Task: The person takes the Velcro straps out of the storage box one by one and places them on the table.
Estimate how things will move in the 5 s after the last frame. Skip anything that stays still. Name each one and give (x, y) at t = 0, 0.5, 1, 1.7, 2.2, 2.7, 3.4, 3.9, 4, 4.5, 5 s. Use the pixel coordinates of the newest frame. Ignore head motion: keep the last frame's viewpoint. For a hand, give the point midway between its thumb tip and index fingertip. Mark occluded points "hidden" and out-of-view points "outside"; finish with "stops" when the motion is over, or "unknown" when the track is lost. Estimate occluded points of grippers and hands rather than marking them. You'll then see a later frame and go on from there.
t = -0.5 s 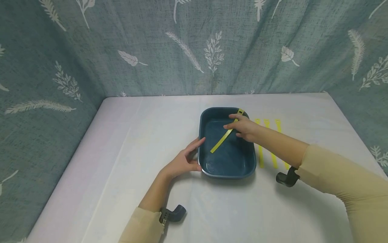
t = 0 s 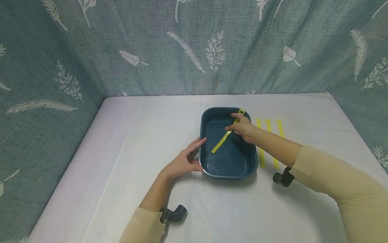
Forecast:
yellow Velcro strap: (229, 132) (225, 130) (230, 126) (230, 119) (238, 116) (255, 114) (280, 134) (292, 142) (294, 143) (299, 142) (298, 142)
right hand: (224, 122) (222, 121) (224, 116) (223, 106) (230, 101) (244, 100) (267, 120) (277, 128) (280, 129) (285, 130) (286, 132)

